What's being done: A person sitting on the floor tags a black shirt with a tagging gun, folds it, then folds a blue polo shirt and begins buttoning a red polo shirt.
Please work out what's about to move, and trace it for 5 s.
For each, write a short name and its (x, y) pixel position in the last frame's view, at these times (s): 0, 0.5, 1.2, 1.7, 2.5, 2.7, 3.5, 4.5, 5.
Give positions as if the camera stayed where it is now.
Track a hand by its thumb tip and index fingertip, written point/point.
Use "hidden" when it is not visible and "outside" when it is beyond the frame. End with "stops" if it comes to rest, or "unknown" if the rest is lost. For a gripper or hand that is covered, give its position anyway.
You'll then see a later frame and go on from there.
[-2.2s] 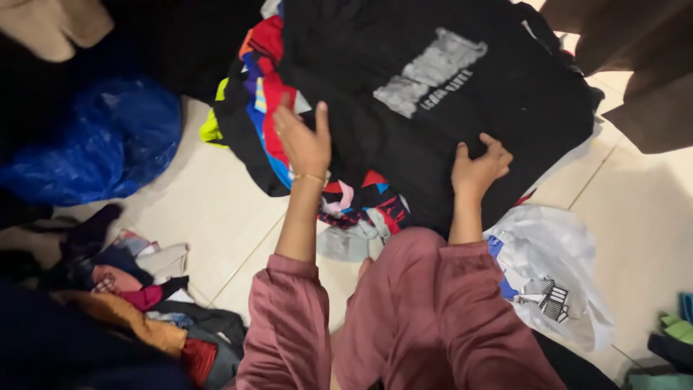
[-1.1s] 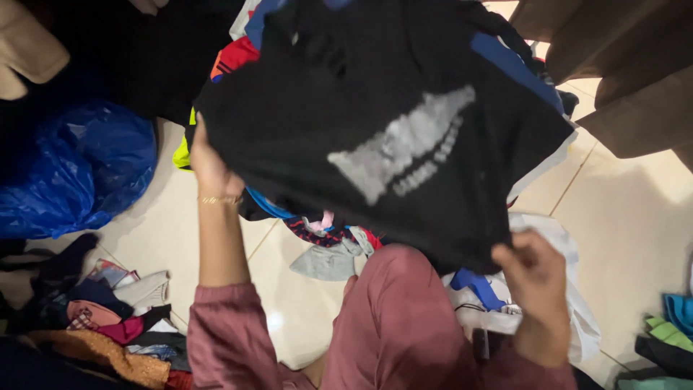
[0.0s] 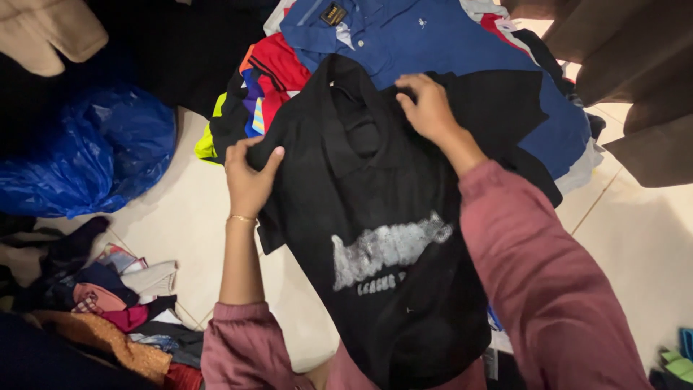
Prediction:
black polo shirt with white print: (379, 217) (370, 216) (357, 348) outside outside (348, 389) (344, 387) outside outside
left hand: (282, 153)/(261, 142) (275, 125)/(268, 130) outside outside (278, 374)/(266, 362) (290, 375)/(280, 363) (269, 348)/(263, 341) (265, 352)/(267, 349) (269, 351)/(269, 350)
right hand: (396, 101)/(393, 89) (384, 91)/(385, 85) (365, 272)/(360, 271) (285, 380)/(290, 375) (289, 350)/(284, 344) (279, 341)/(282, 334) (272, 332)/(269, 334) (273, 347)/(271, 343) (310, 351)/(305, 347)

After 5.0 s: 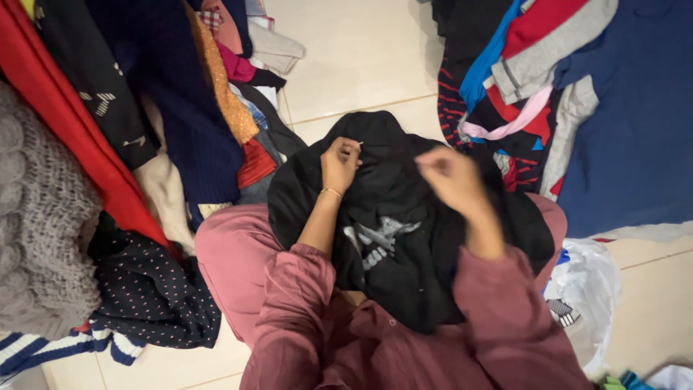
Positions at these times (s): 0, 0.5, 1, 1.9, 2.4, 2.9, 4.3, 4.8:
black-and-white striped hang tag: hidden hidden hidden (569, 330) (610, 335) (406, 156) (381, 163) (378, 168)
left hand: (356, 149)/(357, 149) (360, 151)/(360, 148) (364, 148)/(363, 144) (363, 140)/(362, 144) (357, 149)/(355, 143) (357, 153)/(363, 145) (357, 149)/(347, 138) (357, 157)/(357, 150)
right hand: (427, 170)/(424, 164) (594, 290)/(595, 288) (548, 301)/(555, 294) (570, 320)/(580, 328) (631, 322)/(639, 305) (431, 140)/(443, 131) (388, 169)/(389, 168) (370, 168)/(377, 161)

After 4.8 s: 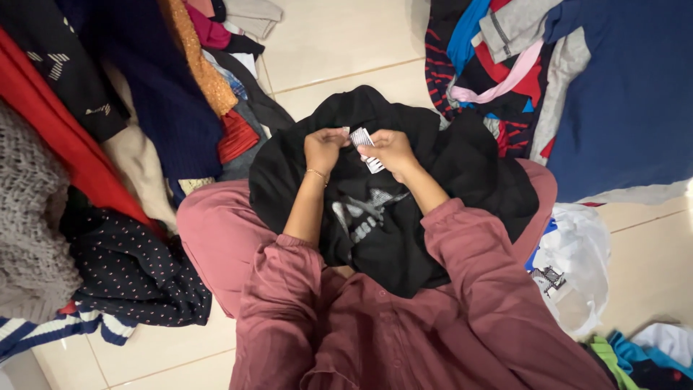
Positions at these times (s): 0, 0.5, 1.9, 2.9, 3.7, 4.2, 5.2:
blue tagging gun: (545, 234) (545, 234) (545, 234) (500, 141) (380, 123) stops
right hand: (359, 149)/(366, 142) (360, 140)/(361, 143) (556, 251)/(573, 252) (460, 172)/(458, 149) (364, 137)/(371, 128) (366, 139)/(371, 129) (363, 132)/(369, 123)

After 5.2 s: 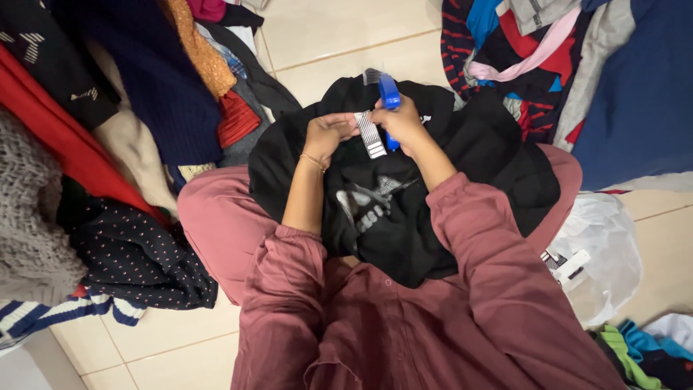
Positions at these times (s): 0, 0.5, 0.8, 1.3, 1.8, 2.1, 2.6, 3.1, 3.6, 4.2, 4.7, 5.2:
blue tagging gun: (390, 102) (391, 101) (391, 101) (386, 102) (402, 122) (396, 125) (388, 129) (395, 122) (400, 120) (393, 123) (386, 126) (395, 126)
right hand: (368, 117)/(374, 107) (364, 113)/(372, 106) (363, 110)/(372, 104) (362, 111)/(369, 107) (381, 120)/(382, 133) (376, 125)/(375, 136) (369, 130)/(370, 140) (376, 121)/(374, 133) (393, 111)/(382, 126) (389, 117)/(377, 129) (378, 124)/(372, 132) (381, 123)/(374, 133)

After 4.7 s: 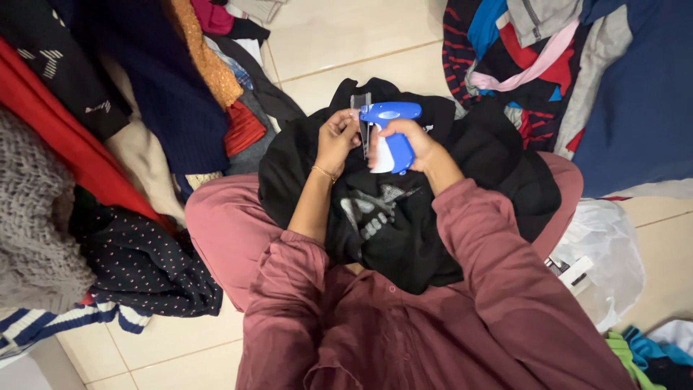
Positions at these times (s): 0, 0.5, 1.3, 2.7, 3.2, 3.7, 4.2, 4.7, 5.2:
black polo shirt with white print: (392, 197) (390, 197) (393, 194) (395, 185) (384, 182) (334, 40) (328, 45) (336, 26) (328, 27)
black-and-white striped hang tag: (366, 138) (366, 138) (366, 133) outside stops
blue tagging gun: (392, 132) (400, 132) (418, 104) hidden hidden hidden hidden hidden (635, 292)
left hand: (357, 119)/(359, 114) (363, 118)/(361, 113) (360, 115)/(362, 113) (302, 127)/(284, 114) (274, 98)/(268, 93) outside (324, 144)/(291, 117) (265, 137)/(251, 138) (305, 149)/(305, 136)
right hand: (384, 130)/(379, 138) (387, 128)/(380, 138) (414, 117)/(423, 105) (499, 139)/(506, 116) (437, 102)/(449, 99) outside (413, 144)/(419, 91) (507, 60)/(514, 67) (459, 105)/(465, 81)

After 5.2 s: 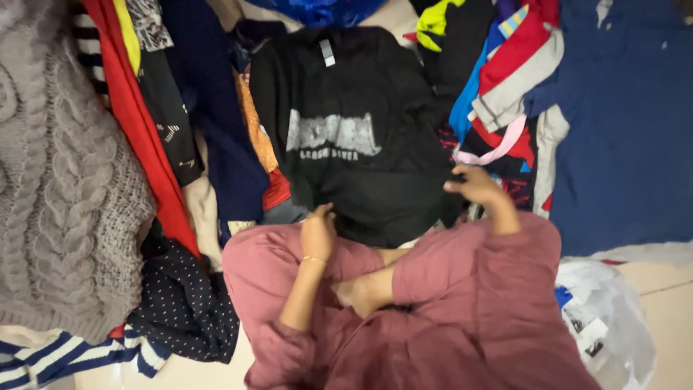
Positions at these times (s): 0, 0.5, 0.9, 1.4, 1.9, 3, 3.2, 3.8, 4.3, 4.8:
black polo shirt with white print: (352, 139) (362, 140) (355, 142) (366, 150) (369, 176) (359, 190) (363, 184) (359, 184) (359, 190) (364, 189)
left hand: (330, 218)/(330, 208) (406, 222)/(391, 200) (355, 222)/(350, 202) (267, 234)/(265, 225) (255, 347)/(270, 321) (296, 153)/(287, 155) (274, 130)/(268, 131) (307, 119)/(301, 96) (296, 127)/(278, 99) (323, 109)/(303, 89)
right hand: (448, 189)/(453, 174) (475, 188)/(485, 152) (515, 154)/(527, 157) (553, 158)/(566, 161) (552, 224)/(549, 219) (421, 124)/(422, 119) (431, 101)/(442, 89) (418, 92)/(414, 81) (426, 95)/(433, 76) (403, 68)/(405, 65)

